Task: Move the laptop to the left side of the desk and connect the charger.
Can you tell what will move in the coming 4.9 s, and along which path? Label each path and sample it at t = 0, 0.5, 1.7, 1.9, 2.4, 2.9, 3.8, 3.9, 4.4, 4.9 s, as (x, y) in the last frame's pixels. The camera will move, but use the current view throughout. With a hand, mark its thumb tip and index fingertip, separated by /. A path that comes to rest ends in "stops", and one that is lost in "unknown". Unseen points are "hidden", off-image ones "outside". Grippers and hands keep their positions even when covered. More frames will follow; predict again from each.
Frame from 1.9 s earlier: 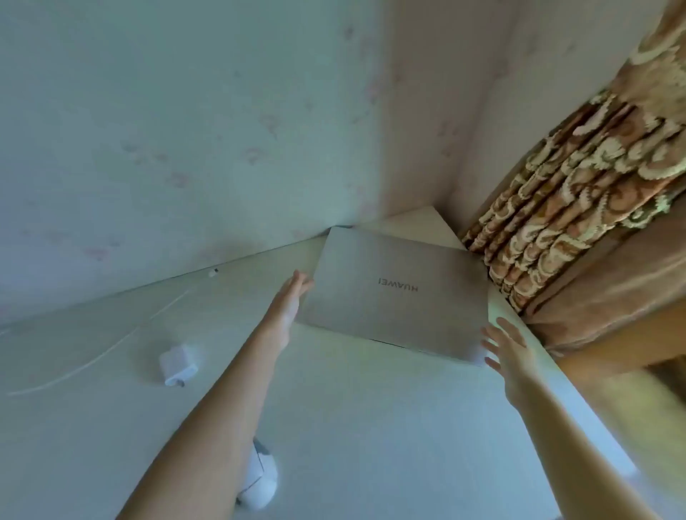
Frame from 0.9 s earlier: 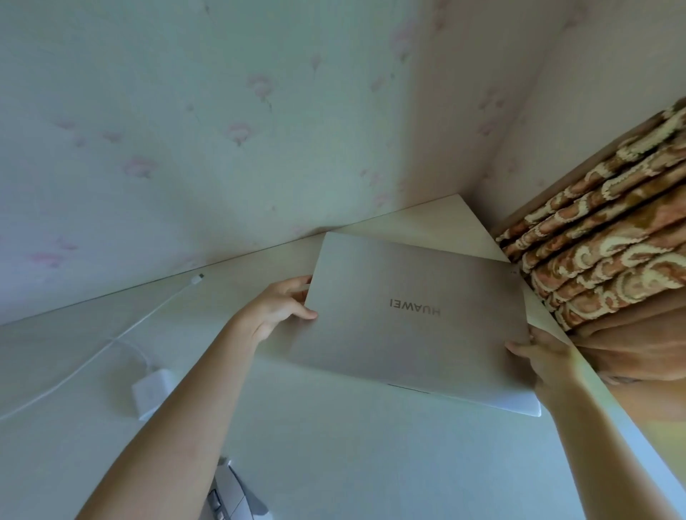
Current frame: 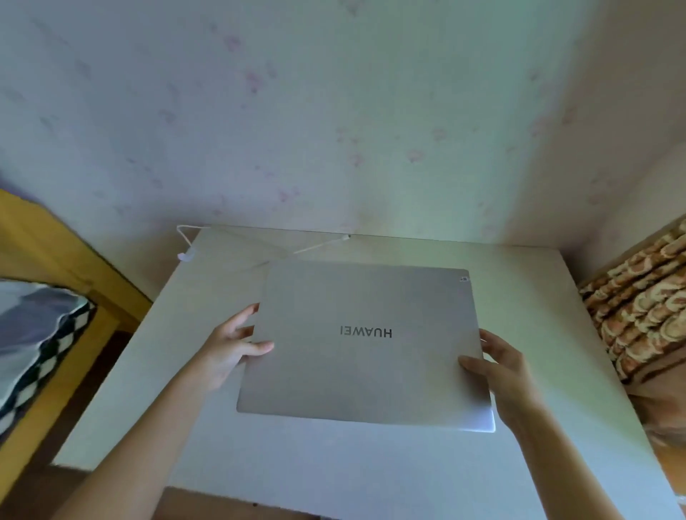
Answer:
silver Huawei laptop: (367, 341) (231, 374) (223, 399) (226, 399) stops
white charger with cable: (303, 288) (303, 288) (303, 288) (303, 288) (303, 288) (303, 288) (286, 273) (284, 269) (269, 268) (90, 254)
left hand: (270, 351)/(265, 309) (120, 393)/(119, 353) (119, 392)/(131, 357) (122, 390)/(131, 354) (147, 374)/(152, 343) (199, 352)/(209, 332) (284, 287)/(285, 246) (284, 278)/(279, 250) (260, 266)/(254, 256) (94, 249)/(109, 260)
right hand: (462, 366)/(463, 332) (314, 389)/(318, 357) (265, 409)/(276, 401) (264, 405)/(282, 400) (269, 407)/(292, 397) (260, 348)/(282, 325) (282, 254)/(300, 259) (292, 243)/(294, 257) (284, 248)/(298, 248) (157, 238)/(143, 230)

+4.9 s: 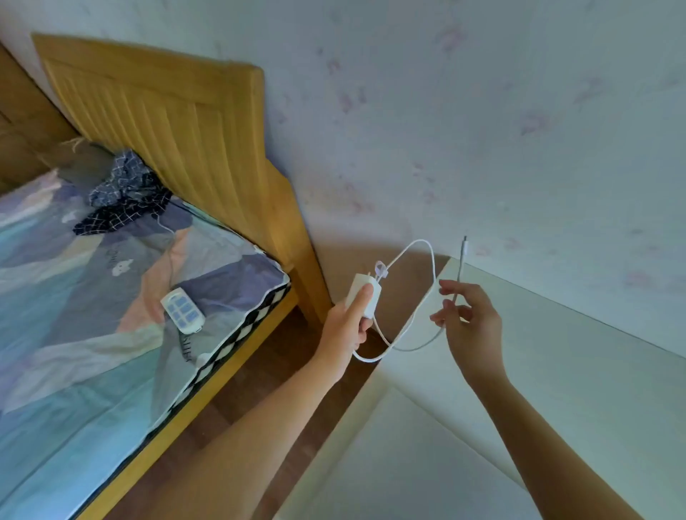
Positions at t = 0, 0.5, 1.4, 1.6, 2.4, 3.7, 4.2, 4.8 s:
white charger with cable: (364, 294) (202, 288) (182, 319) (185, 323) (187, 334) (163, 327) (157, 321) (143, 324)
left hand: (372, 291)/(377, 305) (209, 290)/(202, 293) (177, 322)/(177, 308) (177, 324)/(178, 310) (173, 330)/(175, 321) (183, 290)/(190, 290) (204, 295)/(205, 292) (311, 381)/(320, 366)
right hand: (453, 303)/(441, 287) (256, 317)/(249, 297) (198, 323)/(193, 302) (191, 328)/(192, 303) (188, 332)/(193, 306) (193, 330)/(197, 300) (202, 332)/(213, 307) (327, 412)/(347, 380)

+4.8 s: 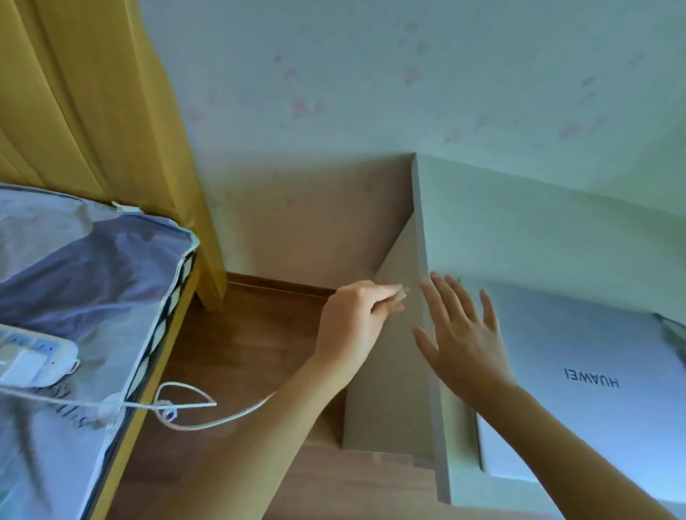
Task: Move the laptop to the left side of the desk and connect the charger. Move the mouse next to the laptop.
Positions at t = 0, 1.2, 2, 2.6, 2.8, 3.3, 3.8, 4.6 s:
white charger with cable: (19, 365) (259, 376) (273, 366) (456, 325) stops
left hand: (404, 303)/(403, 283) (442, 286)/(452, 287) (441, 285)/(456, 281) (498, 322)/(481, 293) (531, 333)/(517, 305) (658, 343)/(633, 312) (677, 336)/(646, 317) (668, 317)/(638, 315)
right hand: (419, 333)/(430, 286) (461, 329)/(470, 287) (458, 331)/(468, 288) (514, 323)/(504, 301) (550, 334)/(537, 309) (660, 358)/(642, 332) (669, 357)/(671, 348) (679, 328)/(674, 315)

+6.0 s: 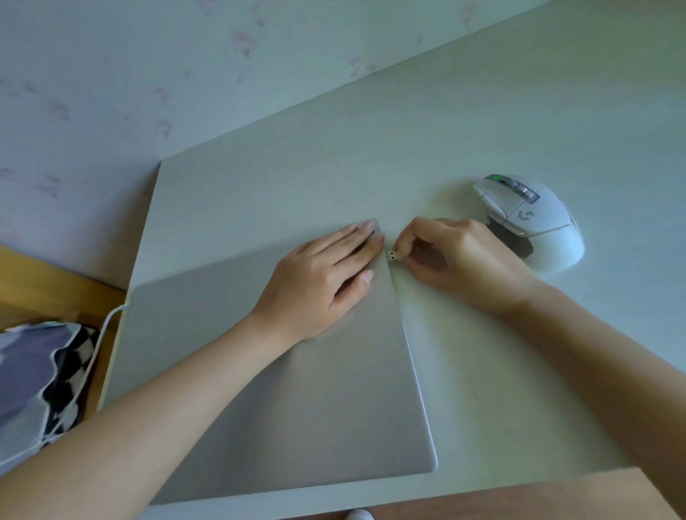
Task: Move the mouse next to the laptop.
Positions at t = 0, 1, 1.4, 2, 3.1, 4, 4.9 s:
white wireless mouse: (531, 222) (531, 222) (531, 222) (515, 207) (456, 277) (456, 281) (443, 270)
left hand: (363, 262)/(376, 234) (364, 261)/(376, 238) (365, 261)/(375, 239) (374, 267)/(377, 236) (364, 283)/(371, 250) (413, 242)/(410, 197) (381, 269)/(370, 247)
right hand: (408, 258)/(403, 253) (424, 273)/(399, 236) (420, 280)/(375, 248) (488, 250)/(492, 195) (432, 292)/(435, 253) (457, 243)/(440, 233) (434, 291)/(442, 255)

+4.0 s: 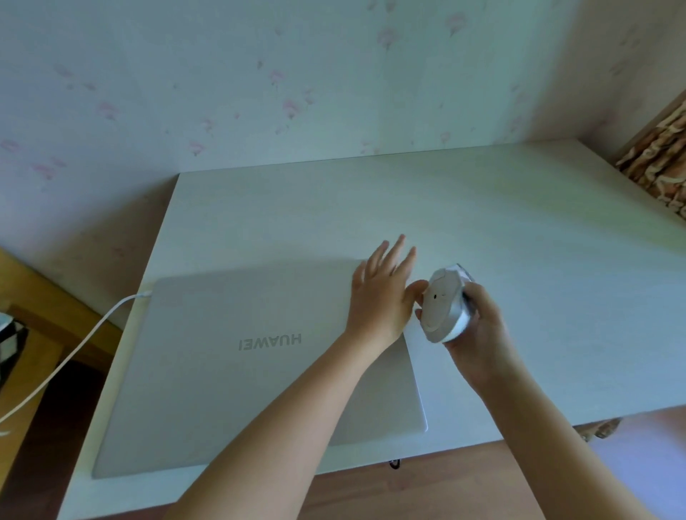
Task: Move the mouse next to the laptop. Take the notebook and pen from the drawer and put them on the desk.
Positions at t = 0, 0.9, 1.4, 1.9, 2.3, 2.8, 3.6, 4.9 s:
white wireless mouse: (447, 305) (432, 299) (457, 337) (457, 337) (457, 337) (457, 337) hidden hidden
left hand: (418, 277)/(416, 248) (387, 294)/(376, 278) (395, 304)/(388, 254) unknown
right hand: (453, 279)/(441, 272) (421, 316)/(429, 291) (441, 309)/(455, 266) unknown

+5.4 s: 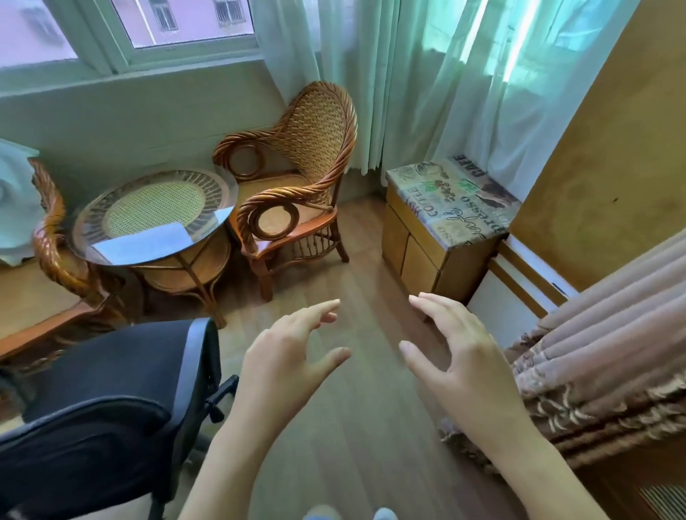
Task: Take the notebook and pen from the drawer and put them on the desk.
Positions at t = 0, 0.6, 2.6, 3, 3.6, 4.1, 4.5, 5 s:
wooden cabinet drawer: (414, 227) (414, 227) (405, 234) (406, 234) (398, 217) (397, 223) (386, 235) (378, 243)
left hand: (348, 353)/(338, 297) (330, 205)/(331, 175) (402, 205)/(410, 225) (400, 202)/(407, 229) (399, 199)/(389, 189) (403, 210)/(404, 197) (390, 220)/(396, 210) (383, 227)/(388, 223)
right hand: (406, 343)/(409, 298) (362, 198)/(369, 179) unknown

